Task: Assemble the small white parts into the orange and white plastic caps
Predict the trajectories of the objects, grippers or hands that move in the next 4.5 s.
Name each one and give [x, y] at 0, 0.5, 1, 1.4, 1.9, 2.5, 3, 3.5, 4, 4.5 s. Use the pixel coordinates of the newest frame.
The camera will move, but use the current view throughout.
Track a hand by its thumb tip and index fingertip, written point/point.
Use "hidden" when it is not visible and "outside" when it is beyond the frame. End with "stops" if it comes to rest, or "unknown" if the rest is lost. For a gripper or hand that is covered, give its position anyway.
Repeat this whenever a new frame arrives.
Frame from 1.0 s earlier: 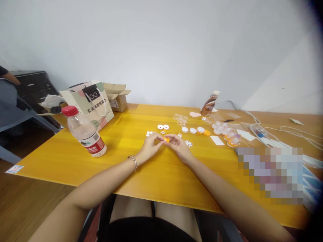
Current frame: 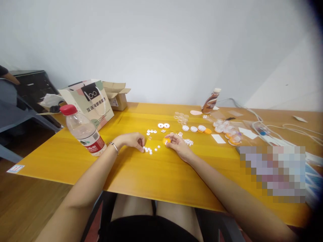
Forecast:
small white plastic button: [144, 148] [148, 145] [154, 142] [160, 140] [161, 142] [162, 144] [162, 144] [162, 144] [162, 143] [165, 142]
left hand: [142, 152]/[143, 147] [146, 148]/[148, 147] [148, 141]/[149, 144] [159, 141]/[160, 142] [162, 140]/[163, 142] [162, 142]/[161, 143] [162, 143]/[161, 143] [163, 142]/[160, 139] [162, 139]/[160, 139] [161, 126]/[161, 125]

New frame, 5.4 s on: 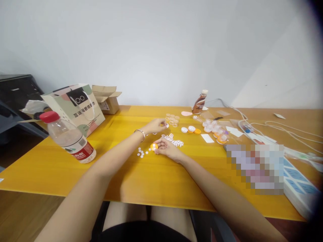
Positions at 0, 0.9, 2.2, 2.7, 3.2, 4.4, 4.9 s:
round white plastic cap: [167, 126] [150, 138] [153, 143] [153, 144] [153, 145] [160, 161] [160, 161]
left hand: [167, 127]/[166, 127] [150, 139]/[151, 134] [153, 147]/[158, 139] [153, 147]/[157, 140] [152, 149]/[157, 142] [163, 152]/[167, 145] [162, 154]/[164, 149]
right hand: [156, 152]/[156, 144] [155, 145]/[158, 139] [154, 148]/[157, 140] [155, 148]/[158, 138] [156, 147]/[158, 138] [170, 147]/[168, 144] [168, 144]/[166, 144]

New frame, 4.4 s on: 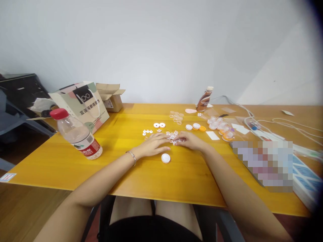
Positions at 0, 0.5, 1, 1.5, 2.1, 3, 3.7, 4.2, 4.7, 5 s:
small white dice bunch: hidden [171, 139] [167, 136] [163, 137] [162, 141] [163, 142] [162, 140] [162, 141] [163, 141] [169, 134]
left hand: [169, 149]/[173, 142] [167, 151]/[169, 147] [157, 138]/[159, 138] [160, 139]/[162, 135] [162, 141]/[165, 139] [161, 141]/[165, 137] [161, 140]/[162, 135] [162, 139]/[161, 140] [163, 139]/[163, 138] [163, 141]/[166, 133]
right hand: [175, 144]/[173, 141] [173, 141]/[171, 141] [168, 136]/[170, 135] [164, 142]/[164, 138] [164, 144]/[162, 141] [164, 144]/[163, 142] [164, 142]/[163, 141] [164, 142]/[163, 142] [165, 141]/[163, 142] [170, 134]/[171, 133]

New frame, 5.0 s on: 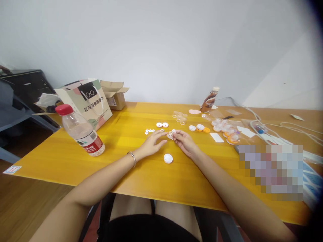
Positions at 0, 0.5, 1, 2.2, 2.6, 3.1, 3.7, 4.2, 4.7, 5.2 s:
small white dice bunch: [173, 134] [173, 132] [170, 134] [165, 139] [165, 142] [165, 141] [165, 140] stops
left hand: [166, 141]/[169, 133] [165, 144]/[167, 142] [161, 138]/[163, 134] [163, 138]/[166, 133] [164, 141]/[169, 135] [163, 140]/[169, 135] [163, 140]/[168, 135] [163, 138]/[164, 132] [163, 138]/[162, 138] [164, 139]/[162, 139]
right hand: [173, 134]/[174, 133] [175, 132]/[175, 132] [171, 136]/[173, 135] [168, 142]/[166, 140] [168, 142]/[165, 140] [168, 141]/[165, 140] [167, 141]/[165, 141] [167, 140]/[166, 141] [166, 141]/[164, 141] [165, 142]/[163, 143]

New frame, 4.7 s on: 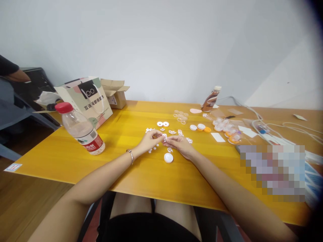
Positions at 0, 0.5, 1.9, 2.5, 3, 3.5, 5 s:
round white plastic cap: [169, 158] [169, 158] [166, 149] [166, 149] [166, 145] stops
small white dice bunch: [165, 138] [164, 140] [166, 145] [166, 147] [166, 142] stops
left hand: [164, 137]/[163, 137] [165, 138]/[162, 138] [166, 146]/[168, 145] [166, 147]/[166, 147] [165, 143]/[165, 141] [171, 126]/[172, 121] [172, 121]/[171, 116]
right hand: [167, 141]/[165, 140] [166, 141]/[164, 142] [166, 152]/[164, 149] [166, 154]/[164, 148] [166, 148]/[164, 143] [168, 151]/[164, 144] [168, 150]/[165, 147]

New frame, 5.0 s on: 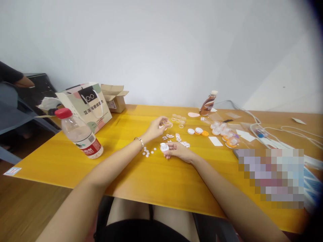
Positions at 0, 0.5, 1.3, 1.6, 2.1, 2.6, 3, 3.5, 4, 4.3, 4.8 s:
round white plastic cap: [165, 149] [164, 148] [161, 149] [158, 149] [154, 154] [157, 147] [156, 149] [159, 145] [158, 148] [159, 147] [174, 138]
small white dice bunch: [164, 146] [163, 145] [160, 146] [157, 145] [155, 148] [156, 144] [157, 143] [158, 142] [157, 145] [158, 145] [173, 136]
clear plastic dome: [167, 124] [156, 140] [158, 145] [156, 144] [155, 146] [156, 142] [157, 142] [157, 141] [156, 145] [157, 144] [172, 135]
left hand: [168, 125]/[168, 120] [158, 143]/[159, 136] [158, 145]/[160, 140] [156, 143]/[158, 139] [153, 142]/[161, 141] [158, 142]/[156, 139] [153, 139]/[157, 139] [157, 143]/[158, 135] [157, 144]/[159, 140] [158, 144]/[160, 139] [160, 147]/[163, 138]
right hand: [165, 154]/[162, 150] [164, 152]/[161, 150] [160, 152]/[159, 153] [156, 149]/[156, 151] [157, 149]/[153, 153] [154, 149]/[155, 150] [159, 146]/[157, 151] [157, 148]/[157, 149] [157, 149]/[155, 149] [157, 149]/[155, 148] [171, 138]/[171, 133]

